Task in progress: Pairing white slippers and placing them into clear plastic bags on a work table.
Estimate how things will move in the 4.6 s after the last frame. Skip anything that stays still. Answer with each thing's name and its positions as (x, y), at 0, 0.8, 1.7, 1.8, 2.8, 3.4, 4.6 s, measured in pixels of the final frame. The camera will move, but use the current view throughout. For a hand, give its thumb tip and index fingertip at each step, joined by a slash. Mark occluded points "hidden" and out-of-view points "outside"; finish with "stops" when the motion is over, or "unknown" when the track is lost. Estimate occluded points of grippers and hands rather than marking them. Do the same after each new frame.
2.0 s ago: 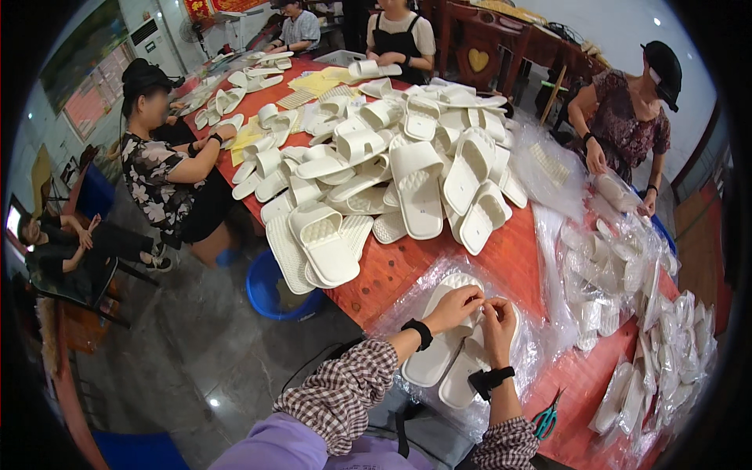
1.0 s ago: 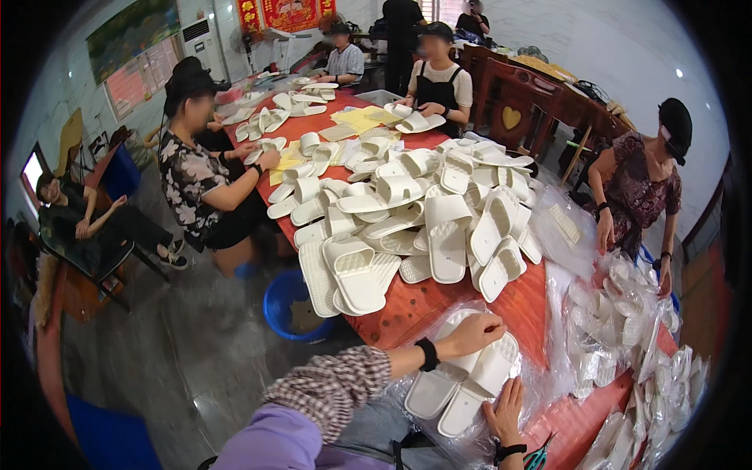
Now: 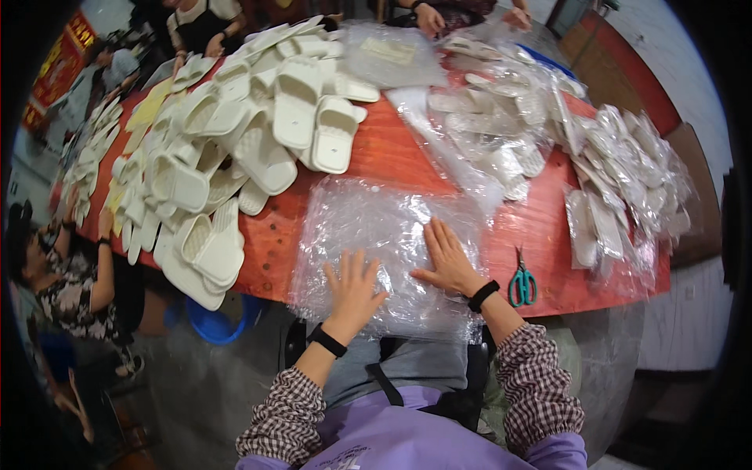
pair of white slippers: (593, 229) (595, 224) (397, 273) (408, 272) (399, 249) (399, 252) (405, 254)
clear plastic bag: (597, 235) (604, 235) (377, 276) (394, 274) (396, 268) (393, 279) (396, 261)
left hand: (385, 294)/(379, 263) (369, 303)/(358, 265) (392, 301)/(379, 267) (392, 302)/(379, 268) (395, 310)/(389, 277) (330, 339)/(327, 327) (405, 283)/(414, 263)
right hand: (414, 273)/(431, 226) (602, 255)/(607, 231) (431, 233)/(417, 216) (455, 227)/(448, 216) (420, 219)/(450, 196) (413, 281)/(441, 246) (429, 282)/(449, 241)

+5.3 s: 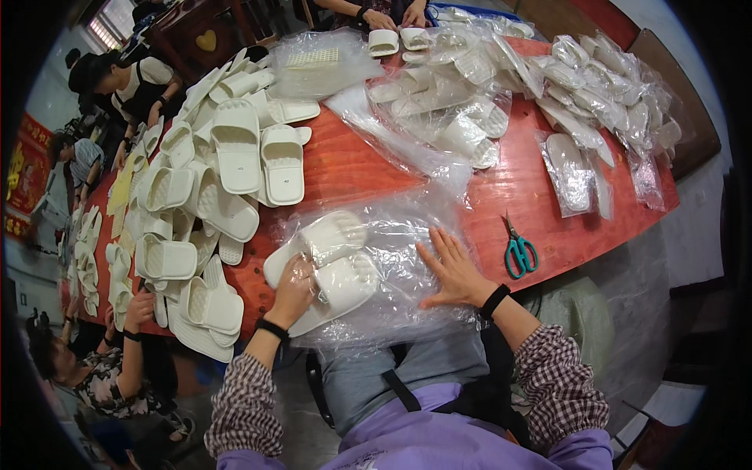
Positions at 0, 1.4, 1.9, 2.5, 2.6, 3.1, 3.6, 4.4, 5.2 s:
pair of white slippers: (325, 268) (311, 292) (316, 290) (383, 304) (381, 279) (359, 263) (375, 254) (366, 255) (335, 285)
left hand: (313, 285)/(321, 272) (319, 309)/(310, 305) (320, 309)/(311, 301) (405, 384)/(382, 348) (406, 322)/(386, 308) (383, 283)/(362, 265) (399, 277)/(382, 265) (393, 275)/(371, 266) outside
right hand: (423, 306)/(420, 244) (424, 302)/(418, 240) (402, 304)/(366, 251) (383, 277)/(365, 242) (382, 260)/(373, 230) (403, 291)/(377, 246) (511, 182)/(507, 177) (481, 171)/(482, 171) (563, 179)/(561, 173)

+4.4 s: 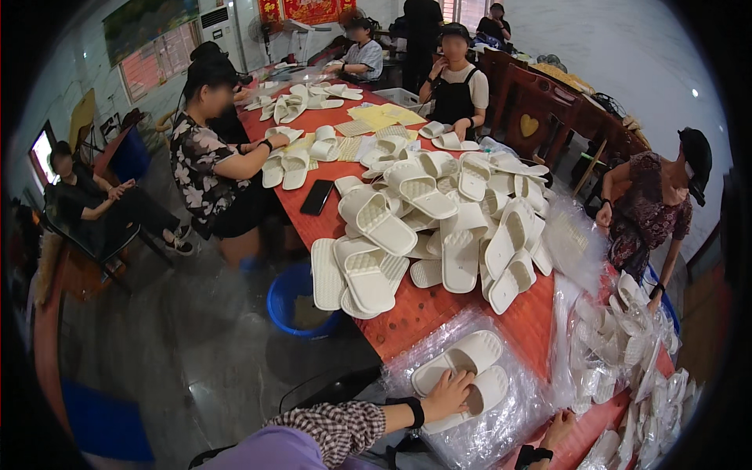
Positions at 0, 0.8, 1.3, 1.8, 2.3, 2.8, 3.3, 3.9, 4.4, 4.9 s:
left hand: (465, 408)/(463, 388) outside/(584, 447) (470, 444)/(488, 432) (453, 465)/(462, 460) (394, 412)/(393, 405) (419, 387)/(418, 383) (438, 385)/(434, 380) (426, 375)/(423, 371) (447, 378)/(446, 371) (451, 388)/(459, 368)
right hand: (560, 411)/(560, 411) (590, 460)/(592, 456) unknown

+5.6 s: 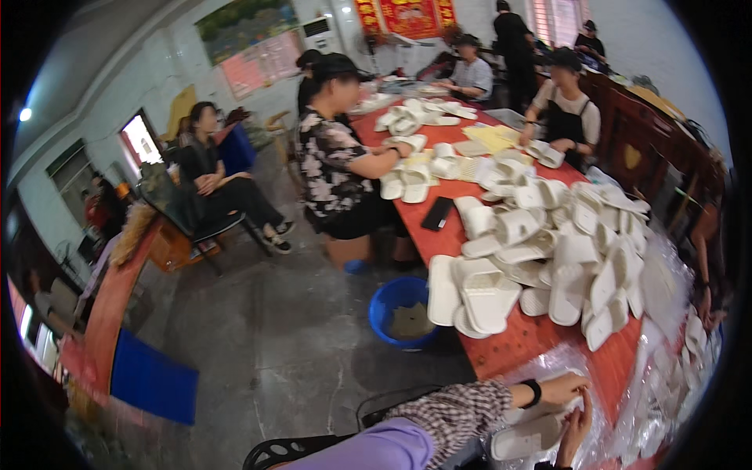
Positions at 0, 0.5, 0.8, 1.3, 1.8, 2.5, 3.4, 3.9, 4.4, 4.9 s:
pair of white slippers: (538, 423) (539, 428) (539, 413) (535, 418) (537, 419) (554, 413) (548, 414) (537, 418) (538, 421) (545, 400)
left hand: (576, 394)/(584, 388) (579, 392)/(580, 394) (573, 387)/(573, 388) (568, 398)/(567, 399) (571, 402)/(570, 402) (579, 403)/(578, 400) (580, 398)/(578, 395) (581, 393)/(579, 387) (589, 383)/(582, 382) (605, 372)/(597, 370)
right hand: (576, 409)/(584, 392) (598, 411)/(599, 405) (585, 403)/(589, 396) (575, 406)/(578, 406) (575, 408)/(579, 408) (584, 406)/(580, 406) (589, 421)/(595, 411) (570, 438)/(585, 418) (541, 461)/(578, 432) unknown

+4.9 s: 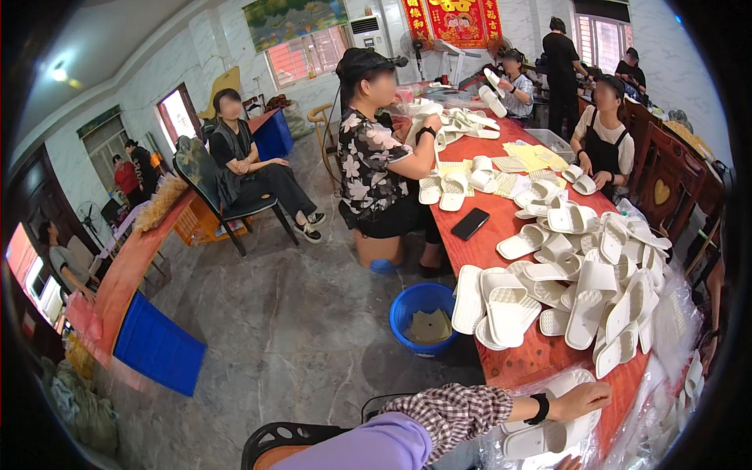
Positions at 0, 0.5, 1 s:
pair of white slippers: (548, 421) (580, 409) (600, 259)
left hand: (607, 402)/(600, 399) (632, 382)/(625, 381) (621, 175)/(609, 155)

